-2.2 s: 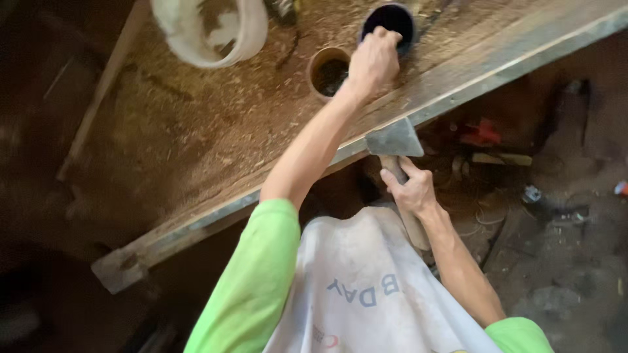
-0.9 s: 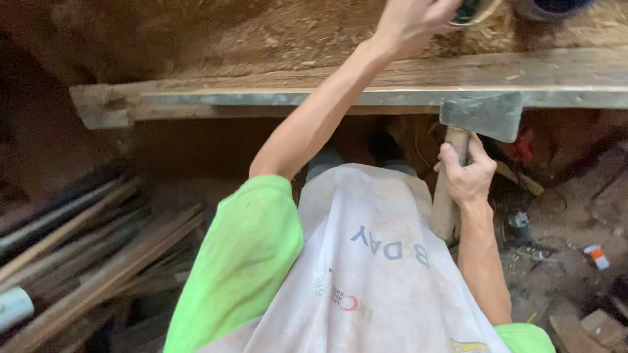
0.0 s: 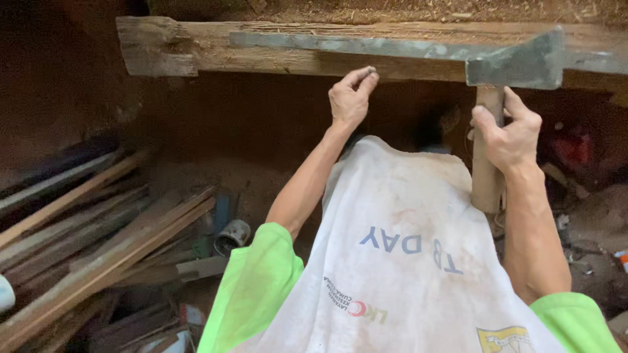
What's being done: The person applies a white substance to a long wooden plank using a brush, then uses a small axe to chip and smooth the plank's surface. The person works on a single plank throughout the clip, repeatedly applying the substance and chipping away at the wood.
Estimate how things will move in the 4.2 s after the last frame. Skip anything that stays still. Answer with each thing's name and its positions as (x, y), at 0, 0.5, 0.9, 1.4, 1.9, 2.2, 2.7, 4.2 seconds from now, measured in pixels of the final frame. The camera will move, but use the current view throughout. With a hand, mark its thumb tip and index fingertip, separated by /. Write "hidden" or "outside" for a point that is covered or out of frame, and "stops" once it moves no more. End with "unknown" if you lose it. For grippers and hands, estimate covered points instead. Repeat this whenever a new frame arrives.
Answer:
small axe with wooden handle: (494, 103) (444, 102) (428, 90) (415, 78) (437, 84) (438, 86) (440, 90) (428, 76)
long wooden plank with grey edge strip: (432, 50) (432, 50) (432, 50) (397, 51) (430, 22) (421, 33) (419, 42) (402, 11)
small metal nail: (372, 70) (381, 38) (377, 36) (360, 34) hidden hidden hidden (394, 29)
left hand: (375, 74)/(371, 67) (381, 43)/(381, 33) (378, 41)/(379, 30) (361, 33)/(359, 24) outside (360, 6)/(357, 0) (354, 38)/(352, 34) (390, 34)/(395, 23)
right hand: (478, 110)/(485, 94) (428, 115)/(447, 93) (412, 100)/(431, 78) (400, 86)/(414, 63) (421, 90)/(436, 72) (424, 90)/(438, 73) (427, 92)/(438, 80) (412, 84)/(430, 64)

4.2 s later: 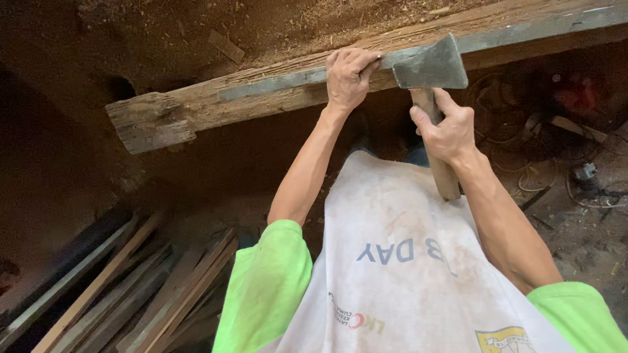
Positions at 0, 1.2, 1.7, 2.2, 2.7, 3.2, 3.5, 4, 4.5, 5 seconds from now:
small axe with wooden handle: (427, 98) (403, 92) (407, 84) (398, 89) (417, 88) (401, 86) (399, 87) (395, 78) (394, 75) (439, 36)
long wooden plank with grey edge strip: (392, 60) (412, 52) stops
left hand: (377, 63)/(379, 54) (371, 69)/(377, 61) (374, 67)/(379, 58) (374, 68)/(374, 55) (351, 75)/(341, 57) (356, 77)/(344, 54) (356, 77)/(347, 57) (357, 74)/(348, 60) (349, 79)/(345, 63) (347, 82)/(342, 69)
right hand: (414, 110)/(426, 86) (399, 101)/(407, 83) (400, 91)/(411, 67) (394, 100)/(403, 77) (410, 96)/(420, 74) (399, 95)/(409, 65) (398, 92)/(405, 79) (398, 91)/(403, 65) (397, 94)/(404, 72) (413, 47)/(421, 28)

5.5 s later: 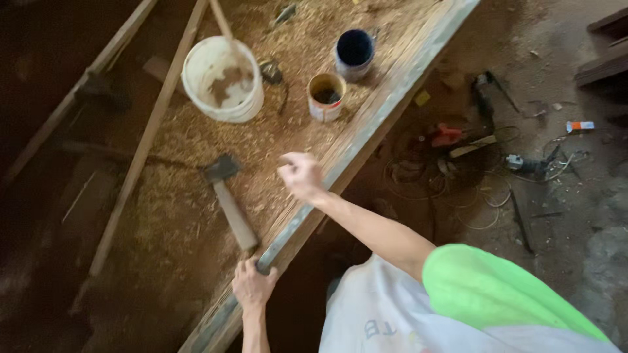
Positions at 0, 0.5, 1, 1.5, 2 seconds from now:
long wooden plank with grey edge strip: (348, 157) (348, 143) (352, 169) (349, 185) (329, 207)
left hand: (271, 267)/(255, 260) (285, 252)/(275, 261) (302, 234)/(307, 228) (304, 244)/(306, 240) (298, 253)/(304, 243)
right hand: (287, 165)/(287, 154) (363, 115)/(382, 114) (359, 181)/(361, 177) (409, 164)/(399, 132) (365, 222)/(347, 194)

